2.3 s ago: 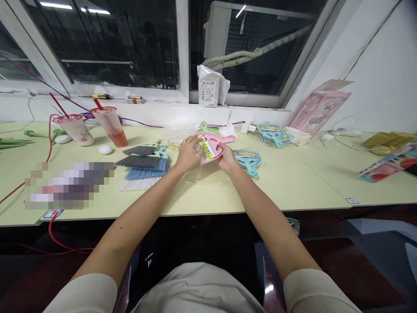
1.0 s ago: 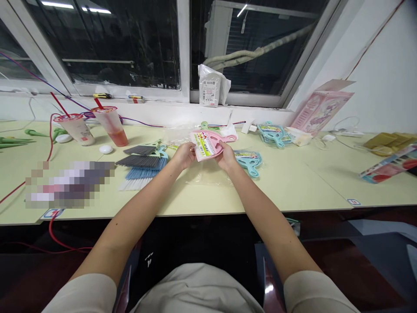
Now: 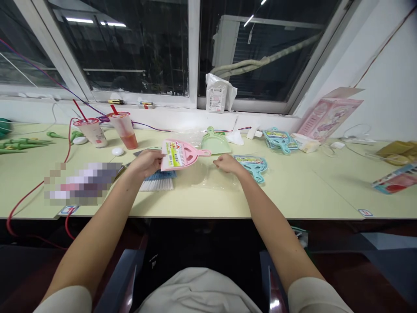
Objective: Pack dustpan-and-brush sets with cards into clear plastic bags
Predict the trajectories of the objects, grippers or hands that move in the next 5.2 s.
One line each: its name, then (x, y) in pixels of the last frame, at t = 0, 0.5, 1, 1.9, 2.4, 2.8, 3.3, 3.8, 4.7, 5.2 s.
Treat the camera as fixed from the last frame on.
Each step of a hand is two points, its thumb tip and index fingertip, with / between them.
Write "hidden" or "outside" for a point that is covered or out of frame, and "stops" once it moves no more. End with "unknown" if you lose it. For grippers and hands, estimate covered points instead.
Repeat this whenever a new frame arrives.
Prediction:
pink dustpan-and-brush set with card: (181, 155) (175, 167) (175, 169) (183, 164) (188, 167) (195, 165) (204, 166) (206, 167) (208, 162) (210, 160)
clear plastic bag: (218, 177) (215, 178) (213, 178) (215, 174) (216, 174) (216, 174) (213, 173) (211, 172) (210, 164) (210, 163)
left hand: (167, 157)/(172, 148) (164, 166)/(167, 159) (165, 169)/(168, 163) (172, 165)/(177, 157) (178, 168)/(179, 163) (185, 167)/(186, 162) (195, 169)/(197, 163) (199, 169)/(199, 164) (194, 166)/(199, 160) (196, 162)/(197, 158)
right hand: (215, 164)/(218, 167) (211, 168)/(220, 172) (201, 171)/(211, 173) (208, 166)/(213, 168) (210, 166)/(213, 168) (207, 165)/(210, 168) (204, 166)/(207, 168) (205, 164)/(208, 167) (230, 158)/(230, 161) (230, 157)/(229, 157)

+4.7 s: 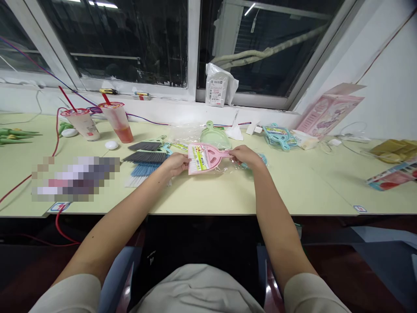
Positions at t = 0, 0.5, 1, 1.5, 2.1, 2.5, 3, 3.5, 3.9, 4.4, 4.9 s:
pink dustpan-and-brush set with card: (207, 157) (209, 156) (209, 154) (211, 153) (210, 154) (211, 166) (211, 174) stops
clear plastic bag: (210, 160) (211, 158) (210, 156) (210, 155) (209, 155) (211, 167) (209, 174) stops
left hand: (193, 162)/(197, 155) (194, 158)/(196, 153) (191, 154)/(193, 151) (189, 155)/(188, 152) (197, 155)/(192, 157) (195, 167)/(195, 163) (195, 165)/(199, 166) (199, 161)/(201, 163) (199, 161)/(203, 158) (198, 161)/(201, 161) (195, 162)/(197, 163)
right hand: (229, 154)/(229, 157) (230, 152)/(228, 153) (231, 152)/(229, 152) (234, 152)/(232, 151) (231, 154)/(228, 154) (233, 174)/(235, 175) (221, 166)/(227, 173) (212, 160)/(210, 162) (212, 158)/(206, 157) (216, 159)/(213, 162) (215, 161)/(214, 162)

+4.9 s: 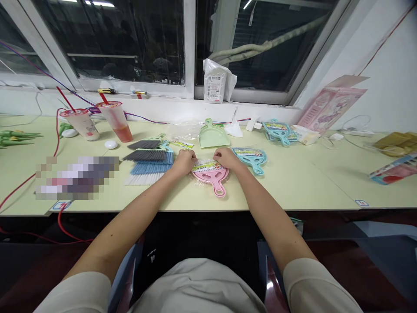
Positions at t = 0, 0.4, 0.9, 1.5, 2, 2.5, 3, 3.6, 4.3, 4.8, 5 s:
left hand: (194, 159)/(196, 160) (190, 160)/(194, 161) (191, 162)/(189, 153) (190, 161)/(197, 159) (193, 164)/(209, 166) stops
right hand: (215, 158)/(214, 159) (218, 156)/(216, 158) (218, 157)/(218, 148) (221, 160)/(216, 160) (222, 160)/(218, 165) (220, 159)/(210, 161) (219, 163)/(208, 167) (226, 161)/(217, 164) (232, 158)/(223, 162) (230, 153)/(225, 155) (217, 157)/(216, 161)

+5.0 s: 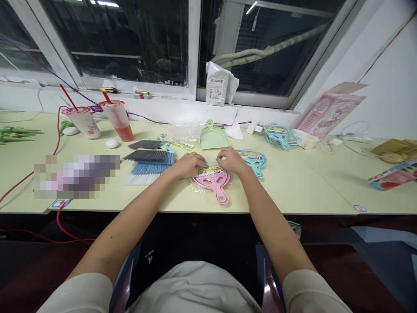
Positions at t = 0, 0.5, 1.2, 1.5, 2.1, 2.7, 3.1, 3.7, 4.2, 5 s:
pink dustpan-and-brush set with card: (212, 178) (211, 180) (211, 180) (211, 179) (212, 179) (212, 179) (212, 179) (212, 178) (213, 178) (230, 159)
clear plastic bag: (211, 177) (210, 180) (210, 180) (210, 179) (211, 179) (211, 179) (211, 179) (211, 178) (211, 178) (228, 159)
left hand: (197, 167)/(209, 168) (196, 166)/(202, 171) (192, 166)/(197, 164) (191, 164)/(195, 163) (189, 167)/(198, 171) (188, 170)/(193, 174) (188, 169)/(190, 175) (190, 169)/(190, 175) (187, 164)/(193, 165) (185, 158)/(191, 158)
right hand: (218, 159)/(217, 162) (213, 166)/(213, 171) (214, 167)/(213, 171) (214, 166)/(212, 170) (213, 166)/(213, 170) (213, 166)/(213, 170) (213, 166)/(213, 170) (215, 162)/(211, 163) (216, 203)/(226, 193) (239, 172)/(242, 174)

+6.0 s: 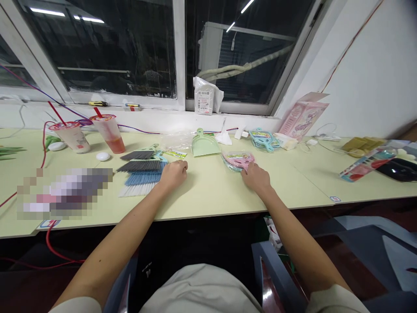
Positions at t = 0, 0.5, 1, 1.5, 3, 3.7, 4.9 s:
pink dustpan-and-brush set with card: (239, 160) (240, 160) (240, 161) (244, 161) (248, 162) stops
clear plastic bag: (238, 160) (238, 160) (239, 161) (243, 161) (247, 162) stops
light green dustpan: (205, 144) (205, 144) (205, 144) (205, 144) (205, 145) (201, 141) (195, 148)
green brush with gray bristles: (143, 155) (143, 155) (143, 155) (143, 155) (143, 155) hidden (155, 143)
right hand: (244, 170)/(250, 167) (245, 176)/(247, 173) (242, 174)/(247, 172) (251, 174)/(254, 173) (218, 150)/(220, 148) (211, 152)/(215, 149) (211, 163)/(207, 151)

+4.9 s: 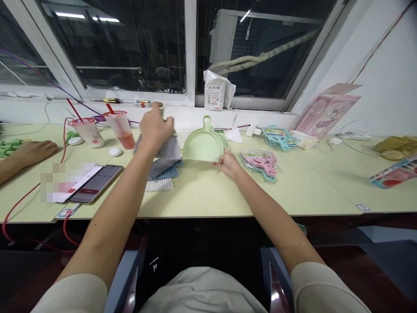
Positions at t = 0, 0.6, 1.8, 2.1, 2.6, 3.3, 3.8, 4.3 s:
light green dustpan: (203, 145) (201, 152) (211, 157) (212, 159) (213, 162) (214, 177) (211, 173) (221, 175)
green brush with gray bristles: (163, 139) (199, 151) (211, 158) (211, 161) (213, 164) (212, 179) (209, 174) (219, 175)
left hand: (172, 123)/(160, 107) (211, 134)/(202, 119) (212, 142)/(210, 147) (214, 146)/(207, 152) (215, 149)/(208, 153) (214, 168)/(214, 167) (207, 155)/(199, 155) (208, 157)/(199, 161)
right hand: (219, 161)/(216, 148) (215, 165)/(210, 147) (214, 150)/(213, 148) (214, 151)/(213, 152) (214, 150)/(221, 155) (225, 149)/(225, 144) (219, 163)/(218, 166) (226, 163)/(223, 164)

